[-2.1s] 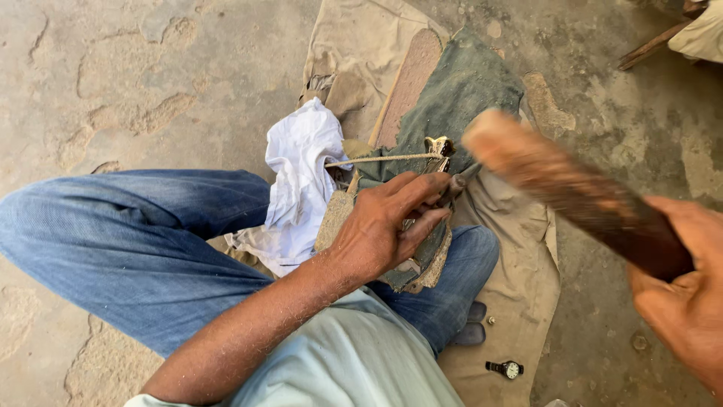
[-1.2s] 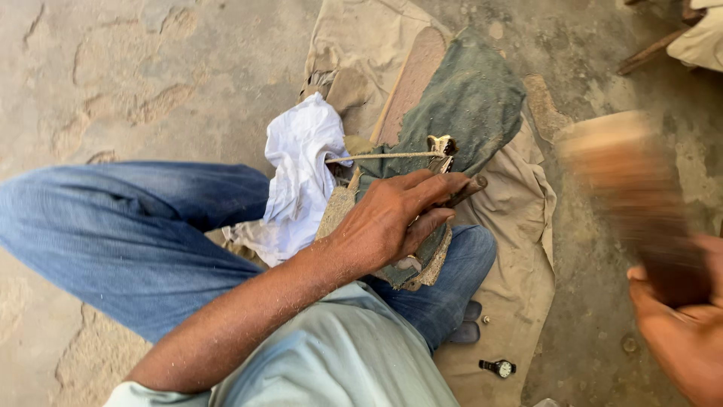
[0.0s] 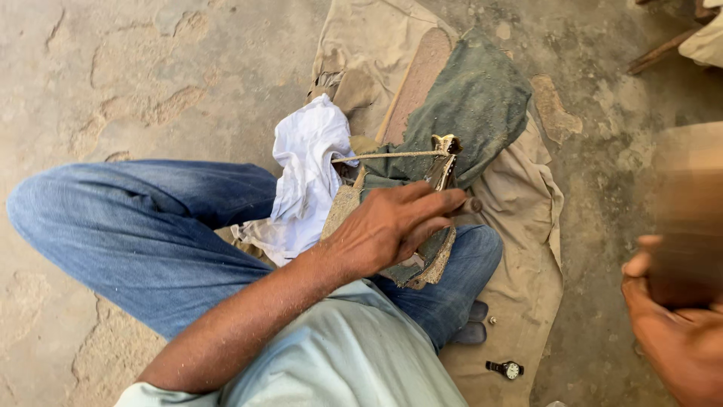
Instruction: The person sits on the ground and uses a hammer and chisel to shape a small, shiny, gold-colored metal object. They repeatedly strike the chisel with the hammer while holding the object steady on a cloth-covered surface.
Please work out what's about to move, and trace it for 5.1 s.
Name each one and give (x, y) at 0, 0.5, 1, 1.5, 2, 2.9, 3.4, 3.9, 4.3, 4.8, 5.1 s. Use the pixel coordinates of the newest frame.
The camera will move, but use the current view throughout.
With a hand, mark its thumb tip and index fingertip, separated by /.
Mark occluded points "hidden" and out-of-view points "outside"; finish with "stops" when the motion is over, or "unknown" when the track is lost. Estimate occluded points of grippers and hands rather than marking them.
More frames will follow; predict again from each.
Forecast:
wooden mallet stick: (691, 220) (688, 279) (635, 238) (561, 251) (521, 263) (504, 274) (515, 268) (519, 259) (530, 235) (584, 182) (623, 188)
metal chisel: (461, 208) (448, 205) (441, 212) (425, 217) hidden hidden hidden hidden (401, 212) (449, 152) (453, 143)
left hand: (444, 226)/(461, 198) (435, 227)/(447, 195) (431, 233)/(438, 207) (420, 238)/(426, 210) (414, 237)/(424, 208) (402, 252)/(421, 237) (408, 253)/(417, 241) (417, 250)/(425, 236) (425, 224)/(411, 206) (450, 178)/(454, 140) (449, 171)/(454, 133)
right hand: (624, 272)/(635, 249) (620, 259)/(649, 248) (604, 265)/(632, 249) (602, 280)/(625, 247) (603, 304)/(615, 259) (597, 315)/(601, 260) (609, 303)/(618, 264) (615, 296)/(627, 271) (596, 279)/(596, 250) (536, 235)/(546, 210) (571, 208)/(588, 188)

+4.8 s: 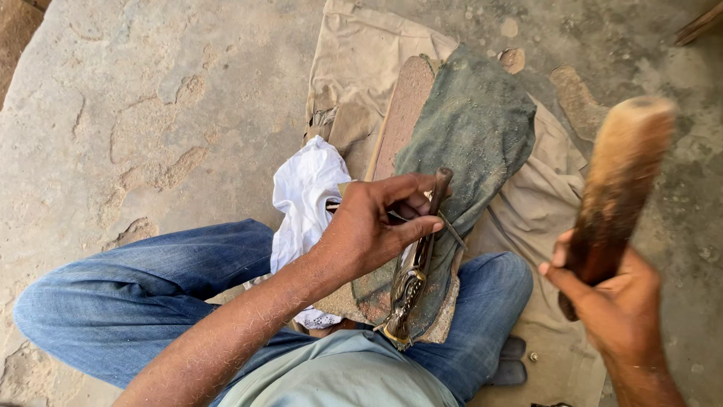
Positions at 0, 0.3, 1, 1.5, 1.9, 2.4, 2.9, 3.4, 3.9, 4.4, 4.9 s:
wooden mallet stick: (610, 209) (662, 214) (573, 214) (665, 215) (615, 140) (660, 181) (575, 226) (666, 204) (639, 164) (688, 254) (579, 157)
metal chisel: (437, 197) (441, 186) (448, 193) (444, 191) (441, 195) (440, 197) (451, 208) (433, 200) (436, 207) (436, 206) (422, 205)
left hand: (438, 228)/(442, 182) (437, 220)/(443, 172) (438, 228)/(450, 180) (438, 225)/(447, 180) (434, 229)/(439, 185) (437, 232)/(442, 186) (437, 240)/(450, 192) (428, 237)/(429, 196) (428, 241)/(439, 195) (429, 240)/(437, 197) (421, 236)/(422, 194)
right hand: (553, 270)/(564, 243) (596, 236)/(617, 214) (622, 255)/(616, 240) (620, 248)/(636, 231) (611, 241)/(606, 219) (634, 246)/(639, 219) (617, 279)/(611, 250) (639, 219)/(650, 188) (633, 260)/(641, 236) (637, 257)/(640, 228) (645, 225)/(638, 205)

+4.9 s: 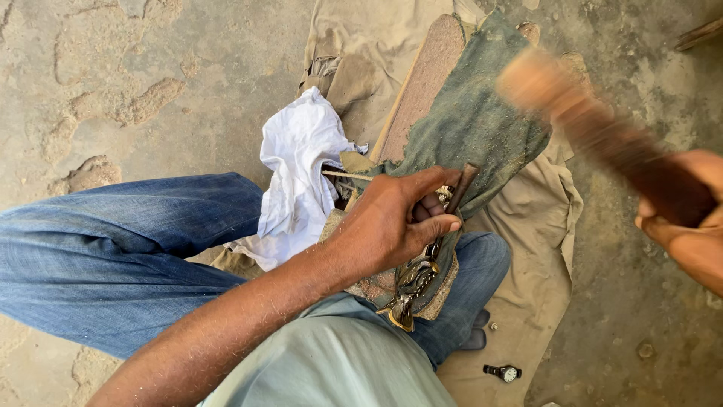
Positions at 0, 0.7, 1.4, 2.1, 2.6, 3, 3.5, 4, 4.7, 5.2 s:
wooden mallet stick: (610, 141) (705, 243) (585, 165) (667, 170) (560, 169) (523, 205) (468, 276) hidden hidden hidden
metal chisel: (459, 191) (471, 201) (463, 198) (461, 198) (466, 199) (468, 202) (418, 188) (350, 207) (348, 192) (383, 230)
shiny gold-colored metal ornament: (426, 256) (426, 256) (426, 256) (426, 256) (426, 256) (426, 256) (426, 256) (390, 231) (415, 236) (429, 247)
left hand: (454, 226)/(458, 178) (461, 235)/(471, 193) (458, 232)/(466, 180) (456, 235)/(464, 185) (462, 235)/(467, 188) (459, 239)/(473, 198) (434, 211)/(430, 204) (386, 215)/(377, 188) (380, 191)/(383, 187) (416, 228)/(430, 212)
right hand: (658, 221)/(659, 201) (646, 237)/(676, 211) (627, 236)/(618, 207) (607, 234)/(625, 211) (598, 239)/(589, 203) (574, 253)/(566, 226) (469, 310)/(484, 286) (408, 294)/(426, 254) (419, 294)/(448, 253) (410, 282)/(464, 244)

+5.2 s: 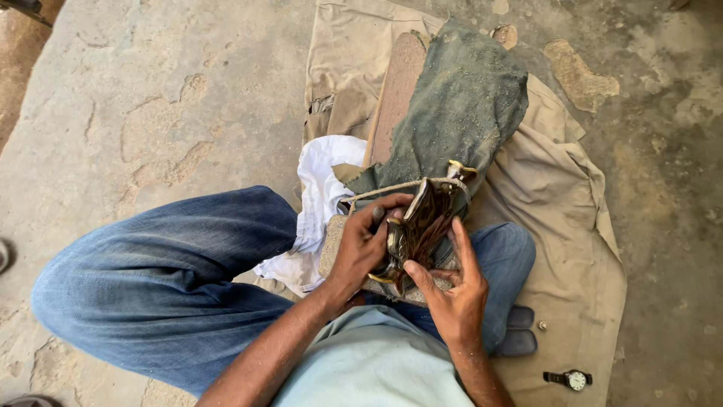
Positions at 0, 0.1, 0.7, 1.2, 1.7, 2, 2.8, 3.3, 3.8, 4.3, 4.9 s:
wooden mallet stick: hidden hidden hidden hidden hidden hidden (461, 298) (593, 264) outside (670, 163) (680, 190)
metal chisel: (375, 218) (381, 229) (397, 217) (407, 258) (399, 234) (402, 216) (500, 163) (511, 150) (502, 143) (502, 156) (502, 163)
shiny gold-colored metal ornament: (423, 228) (426, 227) (442, 217) (463, 255) (445, 231) stops
left hand: (403, 209)/(414, 195) (409, 222)/(420, 203) (449, 238)/(437, 205) (440, 273)/(437, 246) (419, 237)/(423, 228) (425, 230)/(436, 220) (493, 190)/(507, 154) (498, 179)/(517, 134) (491, 173)/(507, 128) (490, 181)/(507, 141) (492, 186)/(513, 138)
right hand: (411, 262)/(455, 220) (417, 270)/(454, 223) (431, 261)/(460, 224) (469, 296)/(501, 261) (444, 281)/(472, 231) (452, 283)/(477, 239) (468, 242)/(486, 219) (540, 299)/(566, 283) (671, 246)/(682, 241) (700, 227)/(703, 188) (719, 259)/outside

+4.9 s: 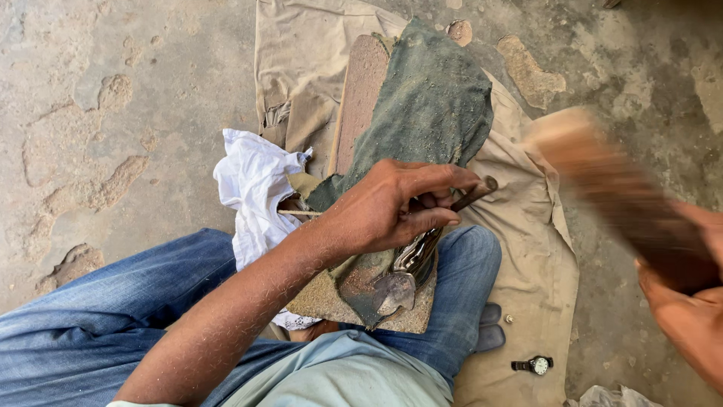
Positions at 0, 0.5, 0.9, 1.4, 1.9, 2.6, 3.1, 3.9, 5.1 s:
wooden mallet stick: (621, 201) (681, 185) (602, 201) (691, 303) (674, 180) (657, 162) (625, 141) (682, 278) (517, 247)
metal chisel: (469, 198) (470, 191) (468, 190) (463, 192) (473, 203) (459, 191) (455, 190) (478, 210) (428, 197)
left hand: (459, 223)/(480, 171) (457, 218)/(477, 171) (453, 218)/(468, 175) (448, 218)/(476, 167) (465, 230)/(486, 181) (448, 220)/(461, 171) (448, 218)/(465, 166) (461, 233)/(488, 188) (424, 224)/(434, 184)
right hand: (653, 266)/(669, 228) (647, 281)/(660, 295) (655, 255)/(638, 225) (655, 249)/(674, 211) (630, 264)/(649, 262) (626, 232)/(640, 199) (636, 231)/(642, 224) (648, 273)/(657, 248) (479, 284)/(491, 246)

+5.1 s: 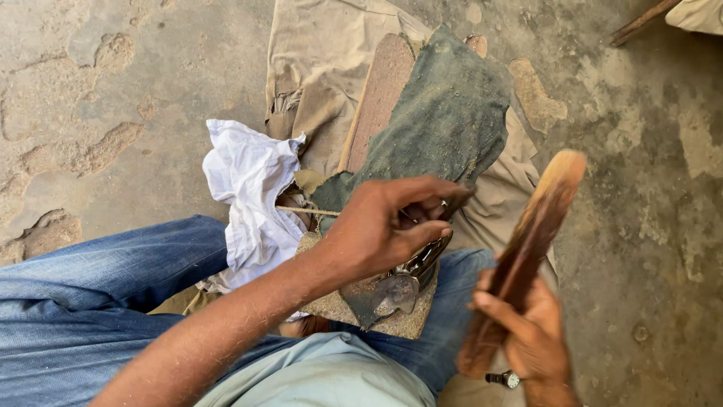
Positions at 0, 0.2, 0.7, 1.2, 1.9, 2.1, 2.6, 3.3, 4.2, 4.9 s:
wooden mallet stick: (523, 262) (635, 269) (644, 205) (629, 181) (652, 267) (604, 222) (596, 255) (681, 306) (602, 191) (673, 195)
metal chisel: (452, 207) (470, 199) (475, 207) (472, 199) (469, 205) (467, 204) (473, 214) (468, 209) (462, 204) (464, 211)
left hand: (444, 234)/(461, 194) (460, 230)/(476, 186) (460, 233)/(483, 189) (459, 227)/(477, 182) (453, 236)/(475, 190) (454, 232)/(482, 183) (452, 244)/(486, 201) (449, 237)/(471, 195) (453, 230)/(467, 187) (455, 238)/(481, 190)
right hand: (482, 295)/(496, 258) (564, 302)/(619, 251) (582, 255)/(597, 228) (594, 266)/(590, 238) (613, 265)/(626, 239) (618, 284)/(622, 267) (611, 293)/(620, 269) (632, 286)/(649, 272) (611, 256)/(612, 230) (627, 268)/(636, 257)

